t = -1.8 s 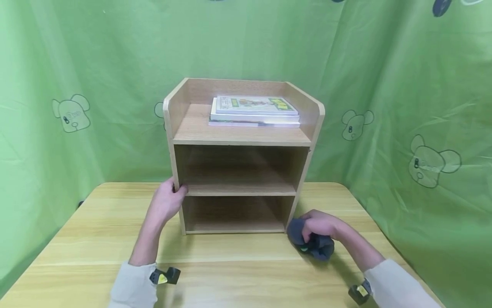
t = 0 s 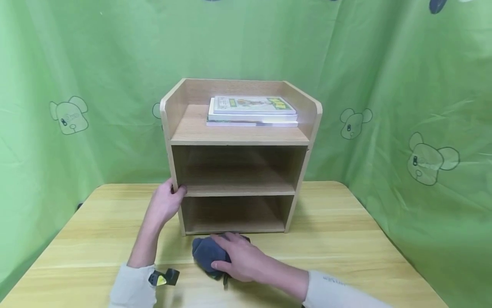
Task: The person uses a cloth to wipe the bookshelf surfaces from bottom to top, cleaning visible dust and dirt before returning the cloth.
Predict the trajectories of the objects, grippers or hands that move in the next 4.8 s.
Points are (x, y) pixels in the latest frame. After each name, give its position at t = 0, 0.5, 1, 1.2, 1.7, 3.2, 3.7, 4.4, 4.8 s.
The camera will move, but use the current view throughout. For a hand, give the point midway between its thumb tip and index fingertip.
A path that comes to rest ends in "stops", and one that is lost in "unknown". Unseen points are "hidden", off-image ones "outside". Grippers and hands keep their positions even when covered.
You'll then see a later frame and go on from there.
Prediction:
dark gray and green cloth: (219, 256) (225, 255) (226, 255) (229, 255) stops
left hand: (198, 186) (198, 186) (198, 185) (198, 185) (199, 185) (198, 186) (198, 186) (229, 212) (262, 245)
right hand: (223, 247) (233, 249) (235, 246) (241, 227) (284, 176) (300, 184) stops

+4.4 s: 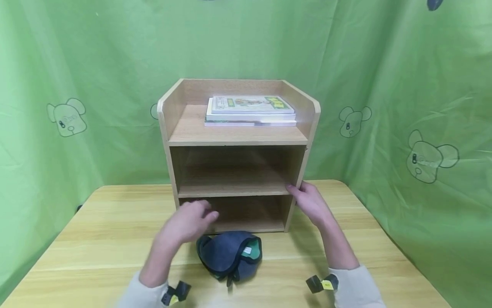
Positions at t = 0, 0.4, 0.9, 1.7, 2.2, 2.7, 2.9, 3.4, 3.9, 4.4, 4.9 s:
dark gray and green cloth: (229, 255) (230, 256) (230, 254) (227, 235) (171, 203) (142, 192) (149, 192) (163, 186) (165, 187) (164, 193) (167, 218)
left hand: (228, 212) (261, 245) (257, 250) (244, 222) (187, 185) (153, 177) (159, 176) (181, 171) (183, 172) (181, 181) (185, 204)

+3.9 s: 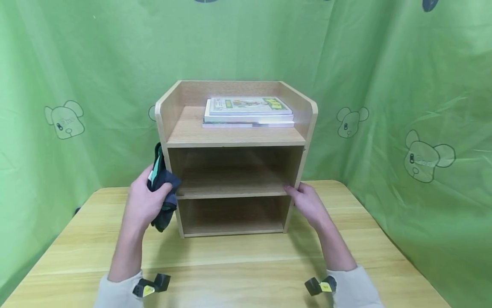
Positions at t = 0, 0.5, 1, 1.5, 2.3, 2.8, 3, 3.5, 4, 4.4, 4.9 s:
dark gray and green cloth: (163, 188) (162, 195) (165, 220) (167, 228) (169, 229) (168, 226) (167, 225) (157, 181) (143, 118) (140, 116) (147, 153)
left hand: (181, 173) (180, 182) (184, 205) (185, 215) (186, 216) (184, 215) (184, 213) (174, 173) (163, 114) (160, 113) (167, 148)

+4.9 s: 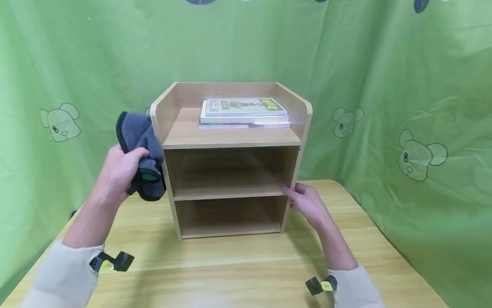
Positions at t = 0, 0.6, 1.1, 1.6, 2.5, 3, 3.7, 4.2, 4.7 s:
dark gray and green cloth: (143, 155) (157, 203) (165, 221) (164, 228) (147, 168) (136, 110) (144, 157) (156, 196) (164, 221)
left hand: (163, 149) (174, 195) (182, 214) (181, 221) (166, 162) (156, 110) (164, 152) (174, 188) (181, 213)

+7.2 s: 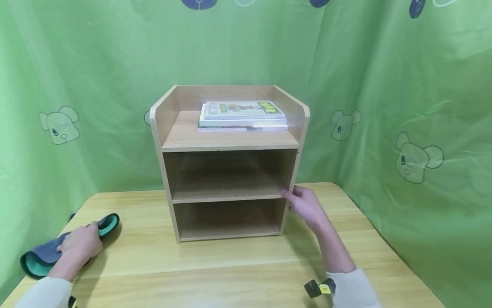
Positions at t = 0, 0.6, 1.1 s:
left hand: (111, 230) (112, 232) (129, 227)

